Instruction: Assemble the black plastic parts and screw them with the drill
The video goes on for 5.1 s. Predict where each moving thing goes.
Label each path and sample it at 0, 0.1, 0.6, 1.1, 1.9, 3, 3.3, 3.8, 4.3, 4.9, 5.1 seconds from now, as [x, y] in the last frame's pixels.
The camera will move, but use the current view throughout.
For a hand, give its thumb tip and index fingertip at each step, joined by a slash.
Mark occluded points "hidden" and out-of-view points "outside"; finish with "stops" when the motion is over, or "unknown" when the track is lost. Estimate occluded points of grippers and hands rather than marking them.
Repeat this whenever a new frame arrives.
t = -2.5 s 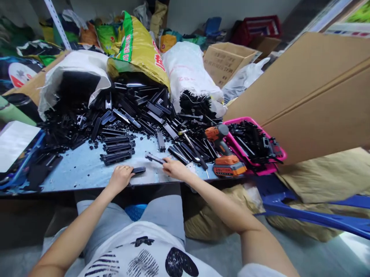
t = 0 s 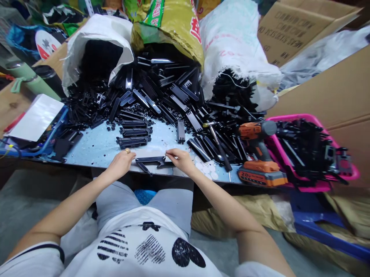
black plastic hinged base: [149, 160] [149, 160] [148, 160] [149, 161] [149, 204] [126, 146] [129, 146] [123, 152] [121, 145] stops
black plastic arm with clip end: [168, 165] [168, 165] [168, 164] [168, 166] [156, 211] [129, 146] [131, 147] [125, 153] [121, 146] stops
long black slotted plastic bar: hidden hidden hidden hidden hidden hidden hidden hidden [134, 105] [154, 144] [159, 164]
short black slotted plastic bar: hidden hidden hidden hidden hidden hidden hidden hidden hidden [135, 147] [141, 159]
left hand: [133, 157]/[136, 158] [134, 157]/[136, 160] [148, 165]/[149, 157] [163, 171]/[159, 160] [135, 220]/[155, 190] [138, 148]/[136, 134] [141, 151]/[137, 134] [136, 158]/[134, 140] [122, 130]/[119, 124] [135, 147]/[135, 143] [143, 160]/[144, 157]
right hand: [167, 155]/[165, 154] [167, 155]/[163, 154] [166, 162]/[162, 155] [168, 169]/[163, 160] [158, 182]/[143, 170] [142, 116]/[144, 116] [135, 115]/[135, 105] [127, 126]/[128, 116] [128, 109]/[131, 102] [153, 148]/[154, 139] [154, 169]/[151, 160]

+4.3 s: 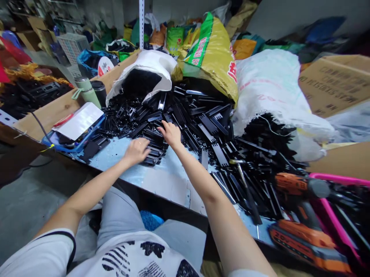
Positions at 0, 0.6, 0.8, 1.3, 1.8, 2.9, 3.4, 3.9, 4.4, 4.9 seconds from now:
long black slotted plastic bar: [164, 125] [177, 169] [178, 191] [181, 184] [187, 185] [191, 185] [191, 179] [178, 186] [170, 182] [167, 181]
short black slotted plastic bar: hidden [157, 166] [158, 179] [168, 178] [178, 178] [182, 180] [189, 180] [166, 177] hidden hidden
black plastic arm with clip end: hidden hidden hidden hidden hidden hidden hidden hidden [260, 147] [208, 170]
left hand: [148, 147]/[146, 140] [158, 167]/[158, 162] [161, 181]/[162, 178] [171, 182]/[175, 175] [177, 183]/[183, 176] [181, 186]/[186, 177] [188, 182]/[195, 171] [172, 179]/[174, 168] [172, 182]/[179, 179] [177, 189]/[180, 183]
right hand: [158, 129]/[162, 123] [175, 173]/[177, 163] [171, 195]/[170, 185] [178, 182]/[176, 169] [184, 185]/[183, 169] [188, 190]/[189, 172] [190, 187]/[195, 169] [193, 177]/[193, 166] [252, 148]/[250, 148] [214, 172]/[215, 169]

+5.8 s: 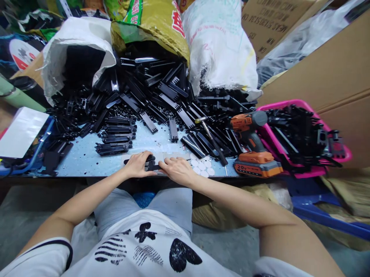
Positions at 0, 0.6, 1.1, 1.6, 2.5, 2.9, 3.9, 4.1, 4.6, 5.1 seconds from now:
long black slotted plastic bar: [140, 161] [142, 161] [149, 159] [149, 159] [148, 160] [146, 161] [150, 160] [150, 162] [150, 169] [140, 218]
short black slotted plastic bar: hidden hidden [142, 169] [142, 169] [142, 169] [141, 170] hidden hidden hidden [135, 220]
black plastic arm with clip end: [162, 168] [165, 166] [172, 163] [172, 163] [172, 163] [174, 163] [167, 167] [166, 166] [161, 172] [151, 228]
left hand: [156, 173]/[152, 156] [158, 169]/[155, 157] [140, 118]/[141, 118] [142, 122]/[144, 123] [135, 149]/[136, 154] [134, 149]/[134, 148] [150, 172]/[148, 161] [157, 171]/[156, 158] [151, 169]/[144, 166] [109, 229]/[136, 211]
right hand: [160, 170]/[162, 166] [162, 167]/[166, 163] [163, 136]/[163, 133] [166, 130]/[163, 127] [162, 160]/[161, 159] [147, 161]/[142, 155] [159, 166]/[156, 153] [164, 170]/[161, 158] [159, 178]/[170, 169] [127, 198]/[124, 191]

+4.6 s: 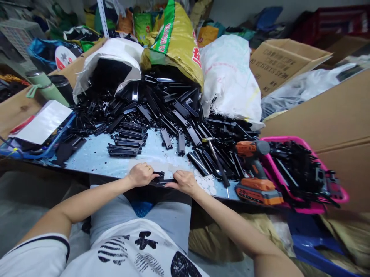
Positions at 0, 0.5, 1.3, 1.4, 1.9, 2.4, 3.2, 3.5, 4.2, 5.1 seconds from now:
orange and grey cordless drill: [257, 169] [257, 169] [256, 173] [255, 172] [203, 142] [149, 111] [143, 115] [141, 118] [136, 129] [119, 147]
long black slotted plastic bar: [156, 177] [146, 222] hidden hidden hidden hidden hidden hidden hidden hidden
black plastic arm with clip end: [166, 182] [156, 234] hidden hidden hidden hidden hidden hidden hidden hidden
left hand: [159, 177]/[151, 173] [126, 223]/[147, 213] [144, 135]/[138, 126] [146, 137]/[141, 128] [157, 147]/[151, 134] [159, 148]/[154, 137] [159, 149]/[154, 136] [159, 148]/[154, 137] [149, 166]/[145, 150] [148, 168]/[145, 151]
right hand: [166, 187]/[177, 181] [138, 199]/[133, 192] [247, 162]/[249, 165] [242, 158]/[244, 162] unknown

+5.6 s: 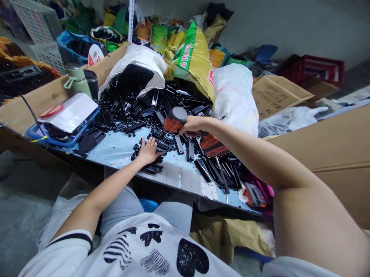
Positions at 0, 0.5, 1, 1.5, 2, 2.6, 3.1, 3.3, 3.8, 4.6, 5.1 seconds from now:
orange and grey cordless drill: [192, 129] [199, 130] [198, 137] [192, 142] [186, 152] [191, 163] [256, 184] [282, 190] [291, 196] [202, 166] [196, 164]
left hand: [162, 151]/[157, 142] [162, 143]/[163, 136] [163, 143]/[163, 137] [163, 162]/[158, 151] [155, 172]/[154, 156] [155, 171]/[154, 156] [161, 169]/[158, 166] [161, 170]/[160, 167] [160, 171]/[162, 168] [145, 175]/[152, 167] [146, 174]/[152, 167]
right hand: [179, 135]/[183, 134] [187, 135]/[190, 136] [187, 144]/[187, 144] [181, 149]/[183, 150] [176, 158]/[175, 156] [178, 169]/[177, 166] [233, 172]/[231, 167] [259, 176]/[259, 172] [258, 181]/[260, 182] [186, 171]/[184, 166] [181, 171]/[179, 167]

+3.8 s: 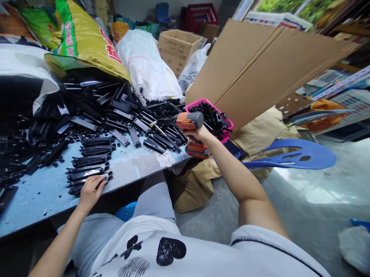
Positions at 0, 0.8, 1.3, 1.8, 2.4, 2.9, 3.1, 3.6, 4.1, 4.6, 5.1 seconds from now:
orange and grey cordless drill: [195, 134] [100, 166] [96, 167] [182, 135] [186, 133] [184, 139] stops
bunch of assembled black plastic folding stands: [88, 185] [88, 185] [88, 185] [88, 185] [91, 182] [105, 177] [93, 171] [105, 171] [113, 180] [114, 178] [109, 166]
left hand: [105, 182]/[106, 177] [91, 198]/[95, 184] [92, 196]/[94, 185] [104, 180]/[105, 178] [98, 183]/[95, 182] [95, 170]/[91, 179] [87, 164]/[83, 173] [83, 169]/[96, 182] [95, 181]/[93, 190] [112, 189]/[113, 179] [110, 178]/[102, 166]
right hand: [180, 134]/[184, 133] [113, 171]/[112, 167] [109, 174]/[108, 170] [169, 131]/[170, 126] [176, 130]/[182, 126] [126, 172]/[125, 170] [118, 168]/[116, 167] [100, 162]/[86, 174] [124, 154]/[132, 155] [124, 148]/[127, 148] [111, 171]/[116, 168]

